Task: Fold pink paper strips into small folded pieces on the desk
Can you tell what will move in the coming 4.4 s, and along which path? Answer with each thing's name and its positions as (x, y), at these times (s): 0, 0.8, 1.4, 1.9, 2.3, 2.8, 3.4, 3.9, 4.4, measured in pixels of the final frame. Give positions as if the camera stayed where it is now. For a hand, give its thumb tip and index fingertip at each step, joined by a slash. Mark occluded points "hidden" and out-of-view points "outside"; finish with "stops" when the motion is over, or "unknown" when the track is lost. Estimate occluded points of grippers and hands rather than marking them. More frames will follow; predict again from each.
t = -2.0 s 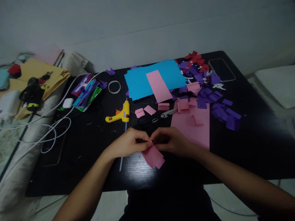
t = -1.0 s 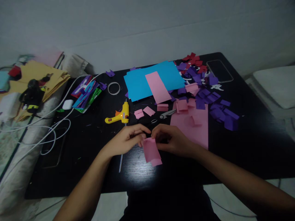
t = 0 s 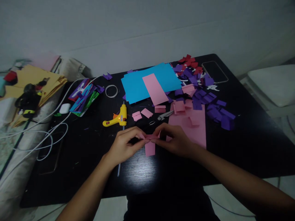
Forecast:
creased pink paper strip: (150, 144) (150, 136) (151, 133) (151, 132) (151, 133) (151, 135) stops
left hand: (149, 141)/(145, 141) (143, 138)/(149, 138) (151, 132)/(148, 137) (151, 134)/(149, 135) (151, 133)/(147, 136) (151, 132)/(149, 138) (152, 133)/(148, 139) (150, 132)/(143, 140) (150, 132)/(143, 140)
right hand: (151, 140)/(154, 137) (152, 136)/(152, 137) (151, 135)/(153, 137) (152, 133)/(153, 135) (151, 133)/(153, 135) (150, 135)/(152, 136) stops

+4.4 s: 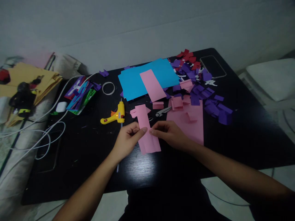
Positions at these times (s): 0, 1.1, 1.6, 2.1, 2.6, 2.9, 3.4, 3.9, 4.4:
left hand: (148, 128)/(141, 136) (148, 129)/(144, 135) (143, 126)/(143, 131) (148, 128)/(146, 135) (147, 127)/(143, 135) (148, 128)/(143, 136) (149, 130)/(146, 136) (143, 133)/(143, 137) (147, 131)/(146, 137)

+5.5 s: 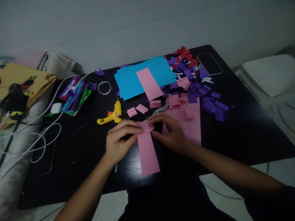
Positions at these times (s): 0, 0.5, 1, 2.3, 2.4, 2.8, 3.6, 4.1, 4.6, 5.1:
creased pink paper strip: (147, 145) (145, 130) (147, 125) (142, 122) (140, 135) (148, 130) (150, 129) (151, 133) (141, 128) (142, 132)
left hand: (141, 132)/(144, 132) (138, 129)/(145, 130) (145, 130)/(142, 134) (140, 127)/(141, 132) (140, 131)/(141, 131) (136, 134)/(142, 131) (148, 133)/(147, 133) (139, 130)/(141, 130) (128, 128)/(127, 113) (141, 127)/(138, 126)
right hand: (149, 131)/(149, 125) (146, 138)/(143, 130) (147, 132)/(144, 127) (150, 128)/(150, 124) (153, 124)/(149, 121) (150, 127)/(151, 117) (149, 122)/(160, 113) (150, 124)/(147, 118) (149, 129)/(148, 127) (148, 130)/(148, 125)

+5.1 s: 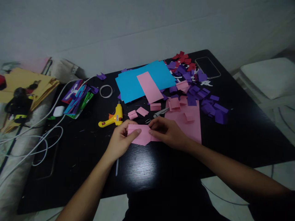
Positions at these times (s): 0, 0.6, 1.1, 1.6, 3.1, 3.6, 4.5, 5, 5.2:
creased pink paper strip: (143, 134) (147, 139) (144, 137) (144, 138) (145, 140) (148, 133) (144, 141) (146, 141) (147, 141)
left hand: (142, 130)/(138, 129) (138, 129)/(140, 131) (140, 131)/(138, 117) (143, 132)/(140, 131) (130, 121)/(136, 119) (147, 135)/(144, 134) (145, 138)/(145, 137) (144, 139)/(144, 137) (147, 140)/(147, 141)
right hand: (149, 132)/(149, 128) (148, 131)/(146, 132) (146, 136)/(146, 139) (145, 138)/(144, 139) (146, 139)/(147, 139) (147, 135)/(150, 131) (156, 132)/(149, 132) (148, 138)/(147, 136) (148, 138)/(147, 138)

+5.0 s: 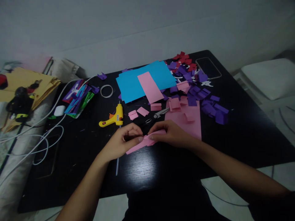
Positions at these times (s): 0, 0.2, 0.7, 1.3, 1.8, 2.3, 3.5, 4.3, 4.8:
creased pink paper strip: (146, 141) (147, 141) (146, 141) (147, 131) (149, 133) (151, 142) (150, 140) (150, 142) (151, 144)
left hand: (144, 139)/(144, 137) (148, 140)/(148, 141) (147, 140)/(144, 144) (147, 129)/(144, 132) (149, 133)/(146, 132) (143, 133)/(146, 133) (147, 134)/(147, 133) (146, 133)/(147, 135) (147, 134)/(147, 136)
right hand: (149, 138)/(147, 136) (148, 138)/(147, 138) (150, 126)/(153, 129) (148, 129)/(148, 128) (148, 131)/(150, 130) (151, 130)/(149, 130) (148, 130)/(148, 130) (148, 132)/(148, 132) (149, 133)/(150, 134)

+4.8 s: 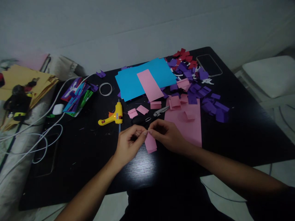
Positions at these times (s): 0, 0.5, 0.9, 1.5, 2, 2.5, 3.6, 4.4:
creased pink paper strip: (151, 142) (150, 140) (150, 140) (150, 140) (149, 140) (149, 139) (151, 141) (149, 136)
left hand: (147, 132)/(146, 134) (145, 131)/(146, 134) (144, 130)/(144, 133) (143, 130)/(143, 133) (144, 130)/(144, 134) (142, 129)/(141, 133) (144, 131)/(143, 136) (141, 127)/(141, 130)
right hand: (148, 131)/(149, 132) (148, 129)/(149, 130) (149, 128)/(149, 130) (149, 129)/(149, 131) (149, 129)/(149, 130) (149, 128)/(150, 129) (147, 131)/(149, 133) (151, 126)/(146, 125)

